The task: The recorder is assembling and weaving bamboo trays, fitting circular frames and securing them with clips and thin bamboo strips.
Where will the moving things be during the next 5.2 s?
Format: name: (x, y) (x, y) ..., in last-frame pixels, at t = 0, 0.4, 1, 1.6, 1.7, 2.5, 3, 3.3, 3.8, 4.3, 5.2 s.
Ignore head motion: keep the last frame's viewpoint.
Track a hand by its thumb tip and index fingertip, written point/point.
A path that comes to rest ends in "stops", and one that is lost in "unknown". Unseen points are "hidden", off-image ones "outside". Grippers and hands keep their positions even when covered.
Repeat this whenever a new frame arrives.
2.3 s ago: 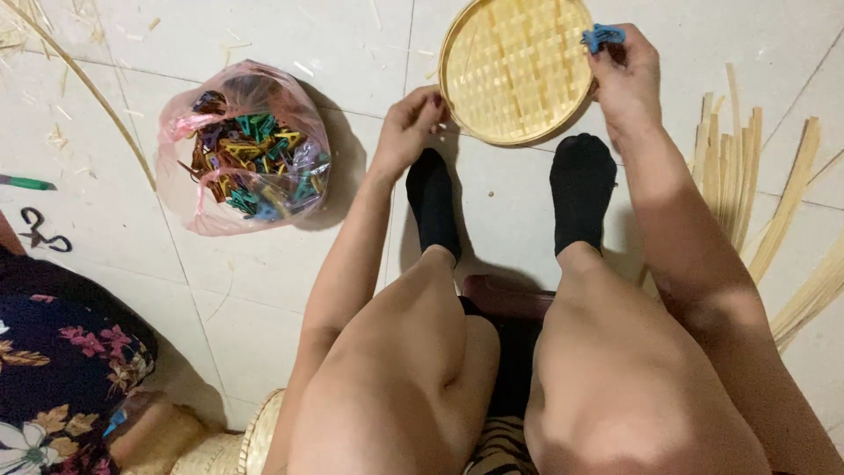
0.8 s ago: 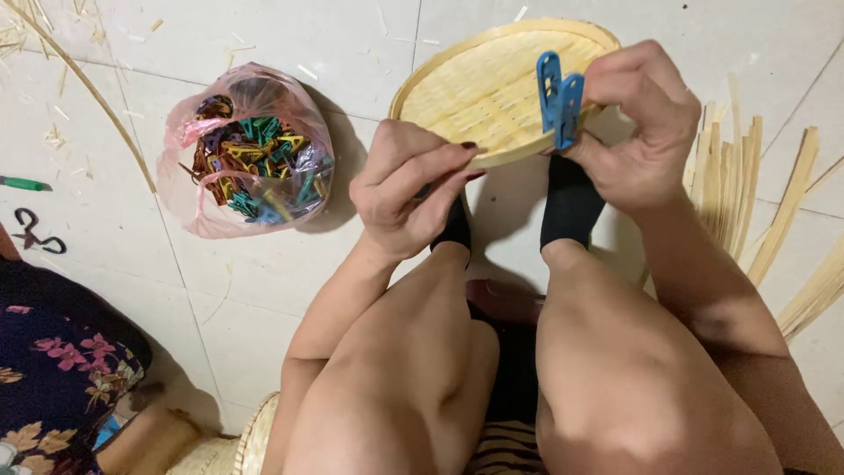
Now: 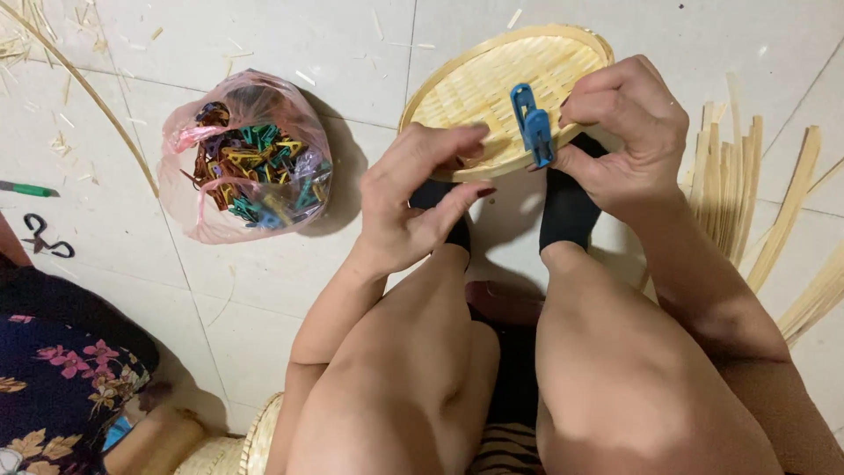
round woven bamboo tray: (506, 103) (510, 96) (483, 126) (473, 132) (468, 130) (569, 95) (636, 71) (503, 81) (542, 61) (549, 53) (546, 45)
blue plastic clip: (533, 125) (549, 116) (546, 109) (516, 114) (514, 115) (638, 74) (724, 46) (520, 168) (535, 185) (546, 187) (523, 208)
left hand: (487, 181)/(480, 154) (488, 171)/(472, 153) (473, 169)/(460, 150) (458, 190)/(445, 177) (458, 194)/(446, 181) (469, 195)/(478, 185) (447, 191)/(452, 173) (395, 123)/(414, 92) (440, 123)/(415, 50) (467, 156)/(410, 61) (447, 152)/(465, 128)
right hand: (536, 138)/(564, 118) (538, 139)/(571, 120) (537, 132)/(561, 126) (521, 136)/(544, 125) (516, 134)/(535, 120) unknown

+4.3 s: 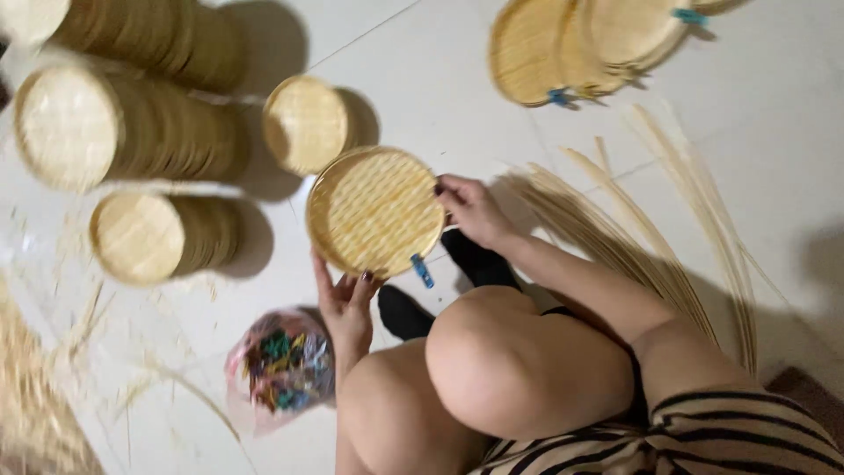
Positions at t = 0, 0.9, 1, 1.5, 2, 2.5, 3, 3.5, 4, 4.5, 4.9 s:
round woven bamboo tray: (376, 212) (350, 212) (351, 211) (347, 228) (337, 221) (328, 224) (311, 196) (307, 211) (263, 209) (267, 258) (325, 240)
blue plastic clip: (422, 270) (395, 283) (397, 283) (380, 297) (364, 298) (340, 303) (321, 275) (319, 286) (293, 279) (265, 267) (322, 240)
red-handled scissors: hidden hidden hidden hidden hidden hidden hidden (28, 142) (84, 117) (120, 101) (141, 91)
left hand: (366, 276)/(316, 248) (351, 278)/(357, 263) (351, 280)/(357, 263) (343, 289)/(348, 278) (333, 291)/(336, 281) (310, 288)/(320, 282) (288, 265)/(293, 259) (253, 258)/(257, 245) (228, 261)/(243, 256) outside/(8, 214) (120, 111)/(118, 74)
right hand: (435, 193)/(424, 194) (381, 178)/(366, 157) (370, 163)/(358, 153) (361, 174)/(347, 169) (352, 157)/(340, 158) (322, 156)/(308, 153) (311, 123)/(303, 123) (321, 131)/(316, 122) (324, 260)/(298, 260) (307, 258)/(283, 253) (359, 262)/(345, 244)

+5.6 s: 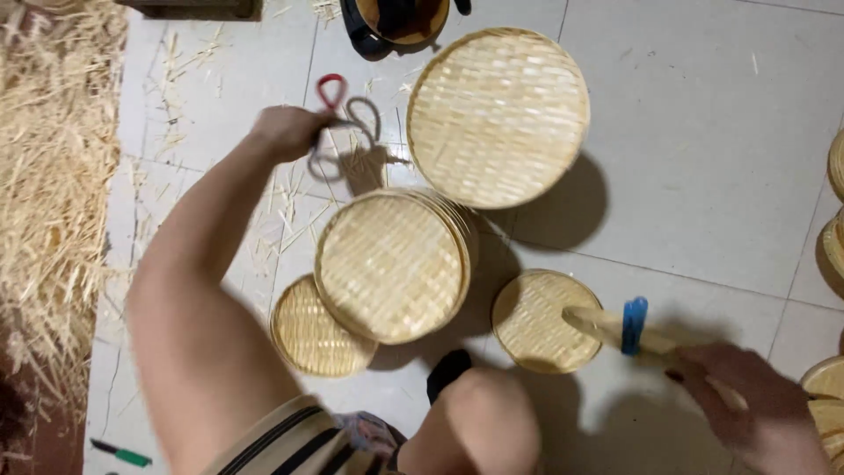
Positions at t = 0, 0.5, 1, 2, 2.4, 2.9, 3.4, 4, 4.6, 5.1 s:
round woven bamboo tray: (633, 336) (607, 334) outside (687, 453) (677, 454) (662, 455) (668, 463) (659, 451) (676, 432) hidden
blue plastic clip: (633, 325) (623, 288) (714, 448) (719, 455) (709, 468) outside outside outside outside hidden
red-handled scissors: (320, 112) outside outside (527, 453) outside outside outside outside (479, 420) (491, 421)
left hand: (313, 131)/(329, 121) (150, 439)/(142, 405) outside outside outside outside outside outside (494, 461)/(467, 434) (498, 443)/(493, 427)
right hand: (678, 378)/(679, 354) (671, 339)/(661, 320) outside outside/(737, 474) outside outside outside outside outside unknown

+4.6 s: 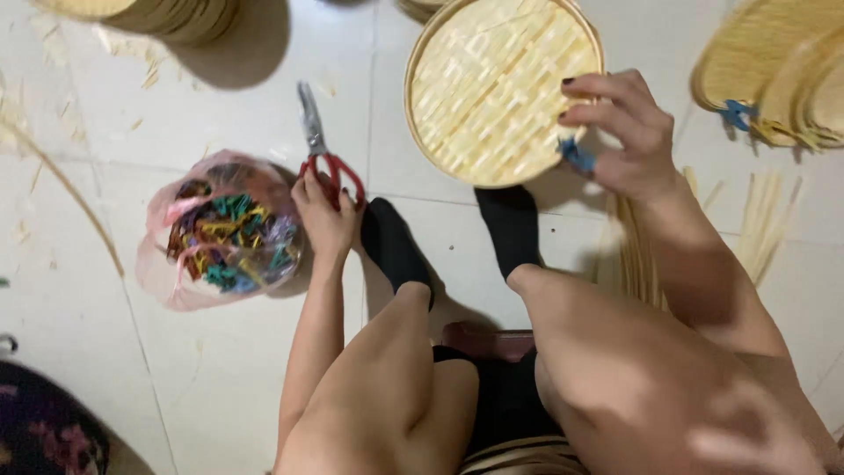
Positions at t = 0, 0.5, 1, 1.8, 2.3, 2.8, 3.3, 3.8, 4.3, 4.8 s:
red-handled scissors: (319, 152) (320, 136) (295, 145) stops
round woven bamboo tray: outside outside outside (429, 106) (445, 157) (455, 167) (460, 177) (458, 178) (451, 178) (453, 173)
thin bamboo strip: hidden hidden hidden hidden (506, 101) (466, 110) (464, 111) (453, 124) (453, 124) (445, 118)
left hand: (344, 194)/(307, 169) (330, 162)/(323, 146) outside (365, 123)/(356, 93) (407, 116)/(404, 94) (400, 157)/(400, 140) (414, 155)/(412, 139) (411, 152)/(411, 139) (407, 160)/(415, 126) (203, 200)/(193, 189)

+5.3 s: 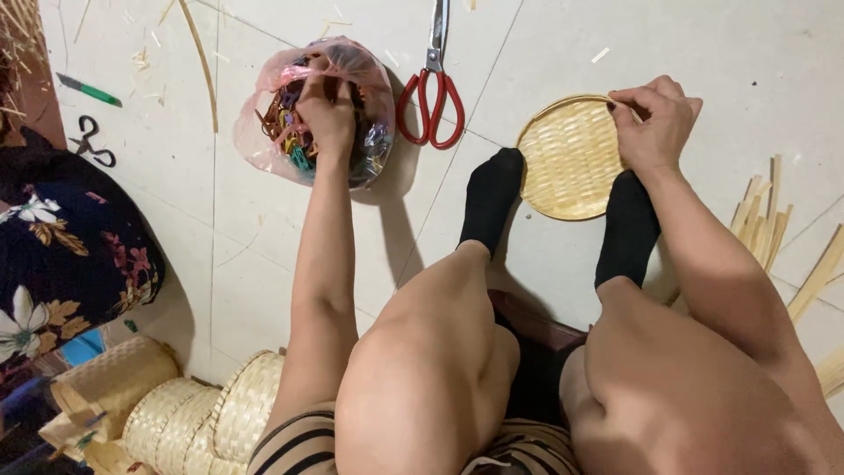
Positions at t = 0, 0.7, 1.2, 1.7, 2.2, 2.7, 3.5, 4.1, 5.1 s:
round woven bamboo tray: (575, 157) (583, 156) (582, 164) (612, 147) (613, 146) (592, 160) (585, 155) (595, 153) (587, 148)
thin bamboo strip: (601, 98) (604, 97) (623, 109) (689, 86) (659, 90) (614, 103) (596, 96) (620, 108) (611, 91)
teal plastic clip: hidden (564, 100) (556, 129) (549, 152) (544, 172) (536, 200) (528, 196) (591, 221) (585, 213)
left hand: (345, 81)/(326, 54) (554, 109)/(563, 86) (608, 114)/(624, 84) (575, 96)/(569, 88) (551, 128)/(549, 108) (537, 144)/(528, 138) (567, 95)/(569, 88) (534, 129)/(532, 121) (529, 131)/(566, 88)
right hand: (618, 109)/(612, 103) (615, 104)/(613, 103) (618, 109)/(630, 94) (731, 95)/(729, 94) (681, 102)/(677, 88) (632, 116)/(628, 103) (620, 106)/(620, 105) (667, 125)/(673, 116) (641, 118)/(643, 114)

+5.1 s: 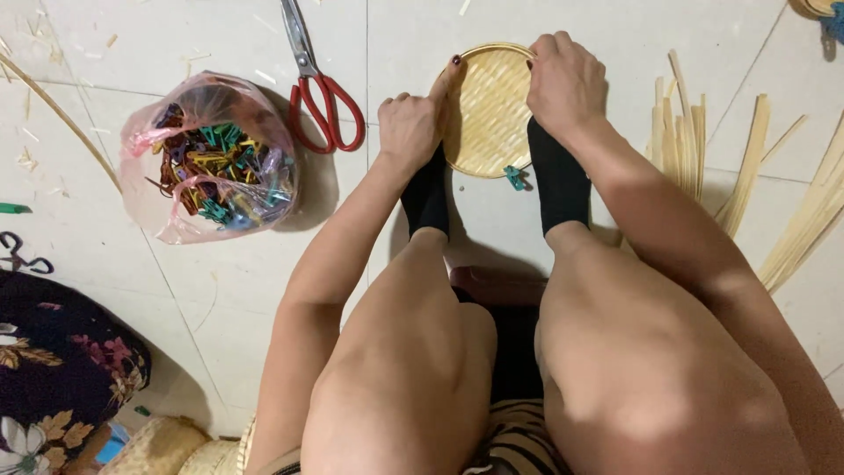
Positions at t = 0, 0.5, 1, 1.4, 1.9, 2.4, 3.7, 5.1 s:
round woven bamboo tray: (496, 111) (491, 116) (491, 69) (507, 104) (499, 101) (497, 97) (490, 131) hidden
thin bamboo strip: (498, 46) (525, 51) (491, 1) (497, 45) (485, 36) (521, 30) (489, 70) hidden
teal plastic clip: (516, 177) (519, 177) (559, 57) hidden hidden hidden (525, 79) hidden
left hand: (436, 110)/(454, 58) (490, 44)/(508, 26) (424, 84)/(414, 48) (445, 130)/(452, 61) (440, 114)/(449, 51) (471, 38)/(487, 19) (468, 75)/(452, 76) outside

